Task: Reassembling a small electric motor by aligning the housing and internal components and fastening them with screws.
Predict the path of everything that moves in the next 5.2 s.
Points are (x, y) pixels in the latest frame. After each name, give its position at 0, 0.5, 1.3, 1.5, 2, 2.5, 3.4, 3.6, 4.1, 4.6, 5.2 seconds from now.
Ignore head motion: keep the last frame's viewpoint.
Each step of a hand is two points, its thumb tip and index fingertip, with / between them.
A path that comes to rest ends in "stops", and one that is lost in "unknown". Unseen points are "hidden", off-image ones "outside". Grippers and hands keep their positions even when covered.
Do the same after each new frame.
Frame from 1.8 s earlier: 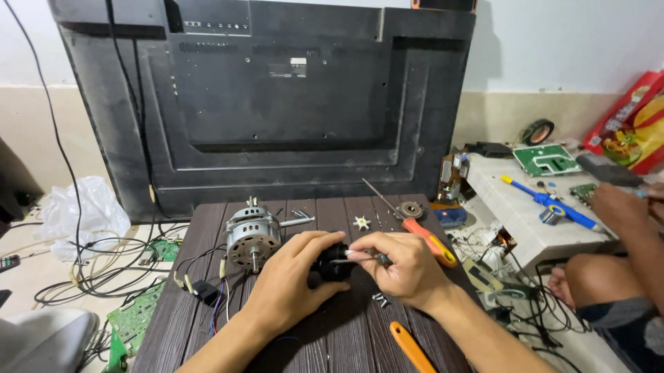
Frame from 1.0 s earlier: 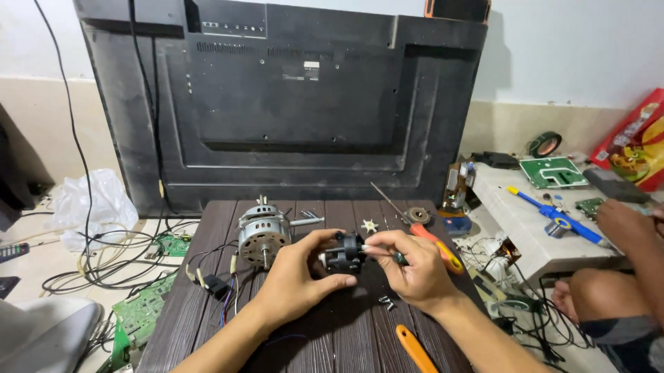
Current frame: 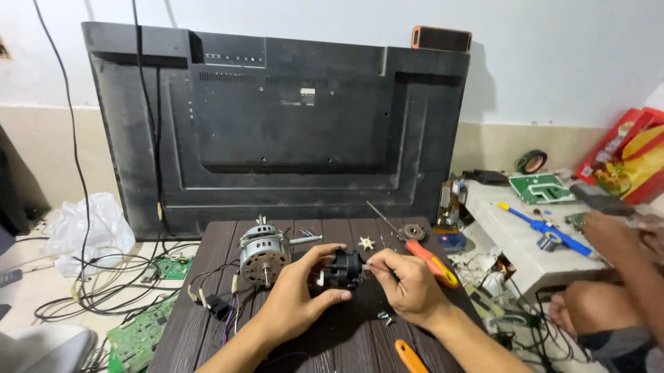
black plastic gearbox housing: (342, 269) (343, 274) (340, 269) (340, 270) (336, 282) (343, 282) (345, 279) (346, 282) (342, 268) stops
silver electric motor with wires: (265, 255) (265, 255) (265, 255) (265, 255) (265, 255) (265, 255) (265, 255) (265, 255) (271, 246) (278, 268) (293, 264)
green-handled screwdriver: (391, 273) (390, 272) (387, 271) (396, 270) (392, 267) (380, 277) (402, 272) (385, 282) (395, 269) (367, 273) (363, 275)
left hand: (345, 299)/(343, 249) (346, 300)/(344, 253) (342, 295)/(337, 250) (338, 297)/(339, 252) (343, 299)/(343, 255) (332, 299)/(349, 255) (355, 311)/(341, 250) (363, 316)/(344, 245) (296, 266)/(251, 220) (304, 259)/(279, 238) (282, 239)/(279, 241)
right hand: (370, 268)/(370, 269) (368, 267)/(371, 271) (375, 262)/(374, 272) (378, 268)/(380, 262) (380, 265)/(379, 269) (356, 298)/(358, 263) (386, 273)/(371, 251) (365, 283)/(360, 262) (374, 267)/(369, 251) (366, 273)/(354, 256) (366, 267)/(365, 272)

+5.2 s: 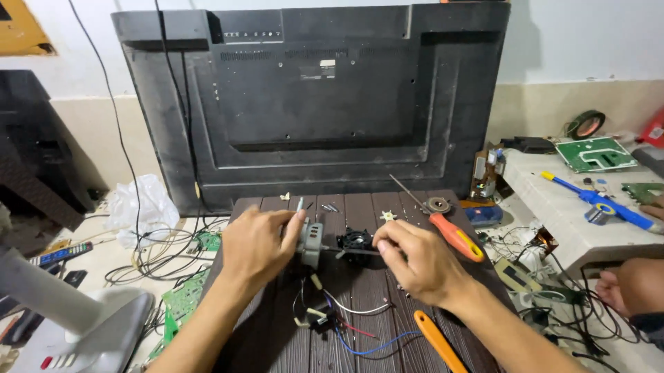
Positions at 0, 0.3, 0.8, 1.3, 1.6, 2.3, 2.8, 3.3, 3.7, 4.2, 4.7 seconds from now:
black plastic gearbox housing: (356, 243) (349, 247) (363, 204) (364, 196) stops
green-handled screwdriver: (378, 254) (356, 244) (373, 237) (377, 212) (370, 234) (352, 245) (346, 247) (347, 242) (345, 242) (334, 243) (340, 239)
left hand: (296, 217)/(296, 219) (289, 214)/(283, 222) (312, 232)/(299, 213) (310, 223)/(298, 215) (302, 217)/(312, 214) (306, 222)/(311, 212) (305, 221)/(310, 213) (304, 224)/(313, 213) (304, 224)/(311, 216) (301, 220)/(302, 215) (299, 219)/(300, 216)
right hand: (381, 245)/(381, 250) (367, 252)/(362, 254) (356, 248)/(355, 224) (370, 214)/(359, 209) (358, 235)/(366, 239) (349, 247)/(355, 246) (355, 251)/(353, 260) (343, 229)/(378, 253) (347, 230)/(372, 245) (338, 239)/(374, 246) (344, 222)/(375, 239)

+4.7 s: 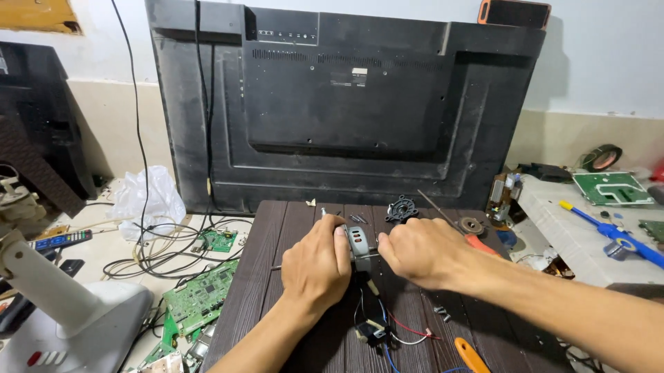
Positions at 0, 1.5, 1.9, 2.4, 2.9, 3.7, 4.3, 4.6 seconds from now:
silver electric motor with wires: (356, 250) (358, 255) (360, 257) (359, 257) (358, 252) (359, 255) (356, 265) (354, 265)
green-handled screwdriver: (377, 255) (376, 264) (374, 269) (373, 268) (373, 261) (377, 263) (406, 289) (405, 287)
left hand: (340, 231)/(339, 227) (342, 236)/(350, 230) (345, 239)/(352, 231) (343, 237)/(349, 230) (341, 236)/(345, 231) (344, 237)/(346, 231) (338, 243)/(357, 231) (338, 251)/(349, 234)
right hand: (384, 238)/(413, 259) (389, 269)/(392, 268) (385, 270)/(411, 281) (382, 271)/(404, 289) (385, 244)/(410, 266) (384, 252)/(403, 268) (417, 301)/(414, 292) (417, 294)/(412, 287)

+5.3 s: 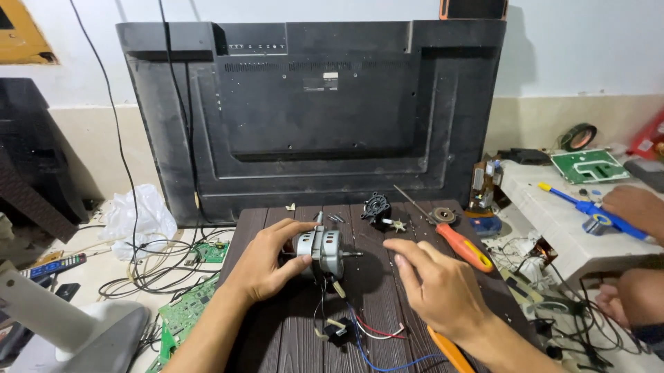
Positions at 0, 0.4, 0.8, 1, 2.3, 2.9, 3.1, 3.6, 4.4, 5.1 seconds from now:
green-handled screwdriver: (387, 274) (394, 274) (374, 272) (365, 274) (397, 273) (397, 273) (387, 261) (354, 237) (353, 234) (385, 240)
left hand: (307, 263)/(316, 227) (311, 270)/(317, 225) (305, 269)/(316, 225) (295, 266)/(321, 228) (316, 251)/(329, 233) (315, 249)/(328, 234) (319, 248)/(326, 232) (321, 248)/(318, 233) (323, 248)/(315, 232) (331, 253)/(325, 236)
right hand: (402, 263)/(390, 244) (391, 282)/(385, 272) (387, 283)/(378, 274) (377, 283)/(364, 268) (387, 274)/(379, 267) (385, 272)/(376, 267) (382, 261)/(373, 266) (354, 229)/(381, 253) (353, 225)/(378, 245) (382, 243)/(376, 253)

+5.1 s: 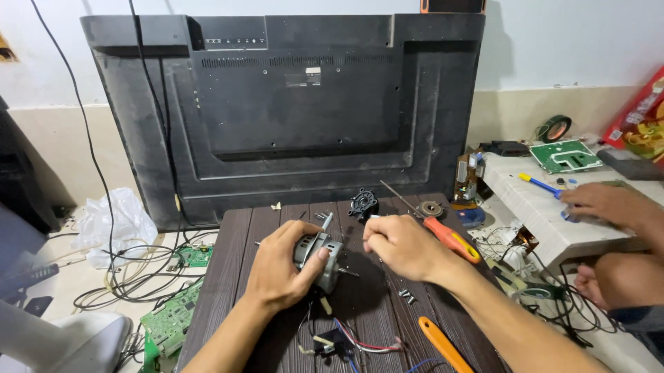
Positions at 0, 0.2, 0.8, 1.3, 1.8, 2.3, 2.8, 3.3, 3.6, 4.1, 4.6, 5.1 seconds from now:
green-handled screwdriver: (379, 236) (390, 238) (379, 250) (362, 246) (355, 243) (378, 253) (383, 244) stops
right hand: (375, 240)/(369, 250) (379, 238)/(368, 231) (371, 250)/(362, 241) (367, 247)/(364, 261) (359, 245)/(362, 250) (368, 250)/(369, 245) (374, 246)/(367, 241) (372, 248)/(368, 245) stops

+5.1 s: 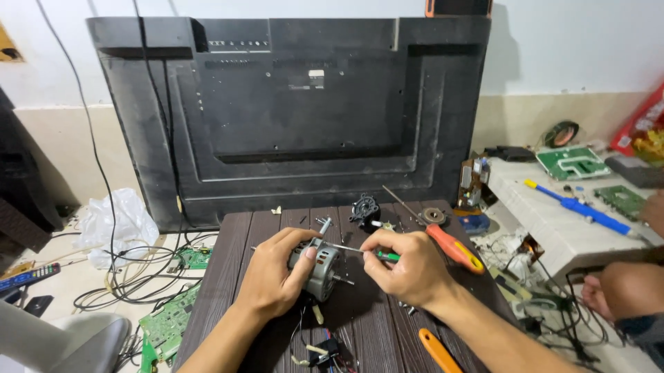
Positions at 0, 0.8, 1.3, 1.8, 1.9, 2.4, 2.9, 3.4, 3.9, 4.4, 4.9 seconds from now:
green-handled screwdriver: (384, 256) (362, 253) (363, 243) (342, 236) (342, 236) (341, 235) (337, 236) (335, 235) (346, 238) (358, 240) (382, 260)
right hand: (370, 258)/(366, 256) (363, 259)/(360, 266) (352, 239)/(363, 254) (353, 222)/(373, 240) (352, 221)/(374, 240) (351, 217)/(366, 237) (336, 229)/(367, 245) (345, 225)/(362, 238) (371, 201)/(388, 211) (381, 231)/(365, 232) (367, 256)/(364, 257)

